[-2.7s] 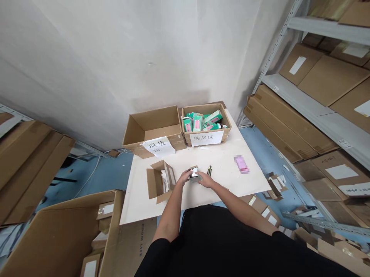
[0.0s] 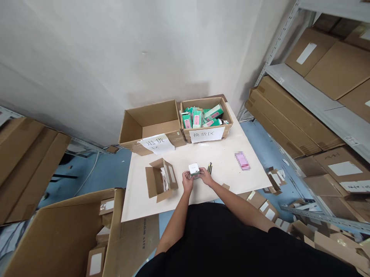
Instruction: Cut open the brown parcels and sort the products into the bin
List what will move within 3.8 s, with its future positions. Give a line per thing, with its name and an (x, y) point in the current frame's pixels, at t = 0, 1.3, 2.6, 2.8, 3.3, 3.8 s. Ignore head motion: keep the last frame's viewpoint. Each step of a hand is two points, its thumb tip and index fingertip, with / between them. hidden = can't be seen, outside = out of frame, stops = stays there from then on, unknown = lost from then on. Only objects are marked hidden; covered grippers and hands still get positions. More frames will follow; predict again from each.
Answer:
small green and white product box: (194, 170) (206, 118) (206, 118) (206, 118) hidden hidden
open cardboard box with white packing paper: (162, 179) (162, 179) (166, 175) (180, 170) (329, 233) outside
left hand: (195, 175)/(189, 169) (188, 143)/(184, 134) (166, 193)/(169, 191) (176, 189)/(179, 186) (294, 236)/(299, 238) outside
right hand: (198, 174)/(198, 169) (198, 144)/(198, 135) (179, 190)/(178, 186) (190, 188)/(190, 185) (310, 254)/(313, 247) outside

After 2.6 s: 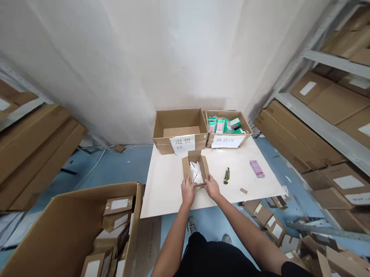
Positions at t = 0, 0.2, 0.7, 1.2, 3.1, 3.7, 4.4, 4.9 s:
open cardboard box with white packing paper: (195, 170) (212, 165) (366, 230) outside hidden hidden hidden hidden
brown taped parcel with white label: hidden hidden hidden hidden (136, 267) (136, 267) (134, 262) (140, 253)
left hand: (194, 186)/(197, 185) (207, 182)/(210, 180) (322, 228)/(327, 230) outside unknown
right hand: (205, 186)/(204, 182) (218, 183)/(217, 181) (337, 247)/(339, 240) outside (96, 258)/(78, 248) (72, 245)/(54, 243) (117, 246)/(108, 247) (134, 248)/(128, 246)

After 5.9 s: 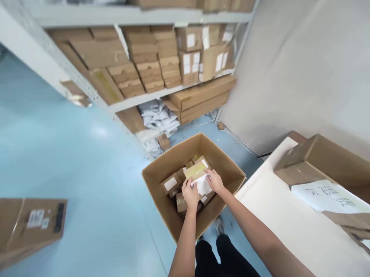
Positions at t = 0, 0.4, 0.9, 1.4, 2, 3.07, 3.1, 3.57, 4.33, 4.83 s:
brown taped parcel with white label: (199, 177) (261, 177) (332, 241) (313, 236) (334, 239) (325, 249) (325, 248) (322, 248) (326, 251) (328, 259)
black and yellow utility knife: outside outside outside outside outside outside outside (362, 253) outside outside
left hand: (195, 183)/(192, 177) (257, 177)/(255, 168) (334, 234)/(328, 223) (315, 227)/(308, 216) (334, 246)/(338, 246) (324, 263)/(322, 234) (324, 263)/(321, 234) (323, 264)/(318, 234) (330, 270)/(329, 242) outside/(334, 253)
right hand: (208, 177)/(204, 171) (275, 183)/(274, 174) (350, 265)/(343, 252) (334, 250)/(345, 240) (345, 270)/(344, 256) outside outside (364, 262)/(363, 252) outside outside

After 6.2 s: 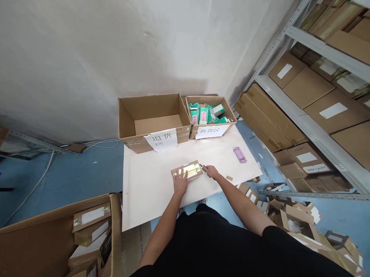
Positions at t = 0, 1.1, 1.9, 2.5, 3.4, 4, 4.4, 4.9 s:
brown taped parcel with white label: (187, 172) (189, 172) (184, 174) (183, 174) (189, 170) (177, 172) (176, 174) (175, 176)
black and yellow utility knife: (205, 169) (201, 155) (204, 171) (204, 173) (201, 168) (190, 173) (187, 171) (174, 164)
left hand: (188, 180)/(188, 170) (183, 182)/(186, 175) (186, 179)/(185, 170) (187, 180)/(184, 171) (185, 181)/(182, 175) (173, 181)/(168, 177) (175, 181)/(169, 167) (177, 182)/(171, 167)
right hand: (201, 167)/(205, 173) (196, 160)/(202, 158) (201, 165)/(203, 172) (202, 173)/(208, 178) (200, 161)/(199, 165) (188, 166)/(187, 170) (184, 168)/(185, 172) (171, 167)/(174, 166)

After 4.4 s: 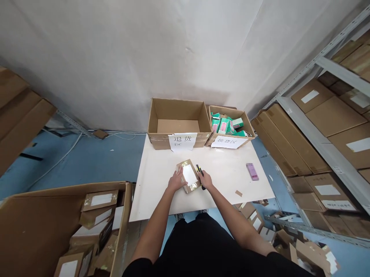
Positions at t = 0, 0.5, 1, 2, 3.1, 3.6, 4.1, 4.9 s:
brown taped parcel with white label: (188, 176) (187, 177) (187, 176) (191, 175) (191, 173) (192, 171) (203, 173) (203, 174)
black and yellow utility knife: (200, 175) (187, 166) (190, 174) (212, 180) (208, 176) (206, 174) (213, 178) (225, 184)
left hand: (186, 183)/(183, 168) (188, 184)/(184, 168) (188, 183)/(184, 169) (188, 181)/(187, 171) (186, 177)/(184, 170) (185, 179)/(180, 169) (199, 180)/(203, 169) (211, 181)/(202, 169)
right hand: (198, 172)/(198, 176) (185, 168)/(187, 168) (187, 174)/(189, 172) (210, 173)/(210, 181) unknown

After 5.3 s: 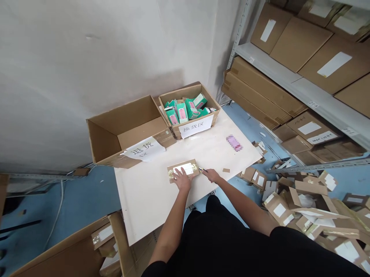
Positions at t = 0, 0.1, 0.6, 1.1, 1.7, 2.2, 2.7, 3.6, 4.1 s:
brown taped parcel with white label: (183, 171) (183, 169) (192, 172) (198, 173) (201, 171) (202, 170) stops
black and yellow utility knife: (205, 172) (207, 172) (217, 159) stops
left hand: (193, 174)/(181, 167) (193, 174)/(181, 167) (188, 176)/(183, 168) (195, 174)/(188, 173) (195, 175)/(194, 177) (200, 178)/(200, 173) (207, 176)/(208, 179) (209, 185)/(210, 185) (208, 184)/(209, 184)
right hand: (200, 170)/(207, 176) (203, 171)/(208, 177) (216, 157)/(218, 153) (199, 168)/(202, 157) (202, 171)/(202, 156) (209, 166)/(203, 161) (202, 159)/(198, 153) (197, 164)/(198, 163) (201, 168)/(196, 166)

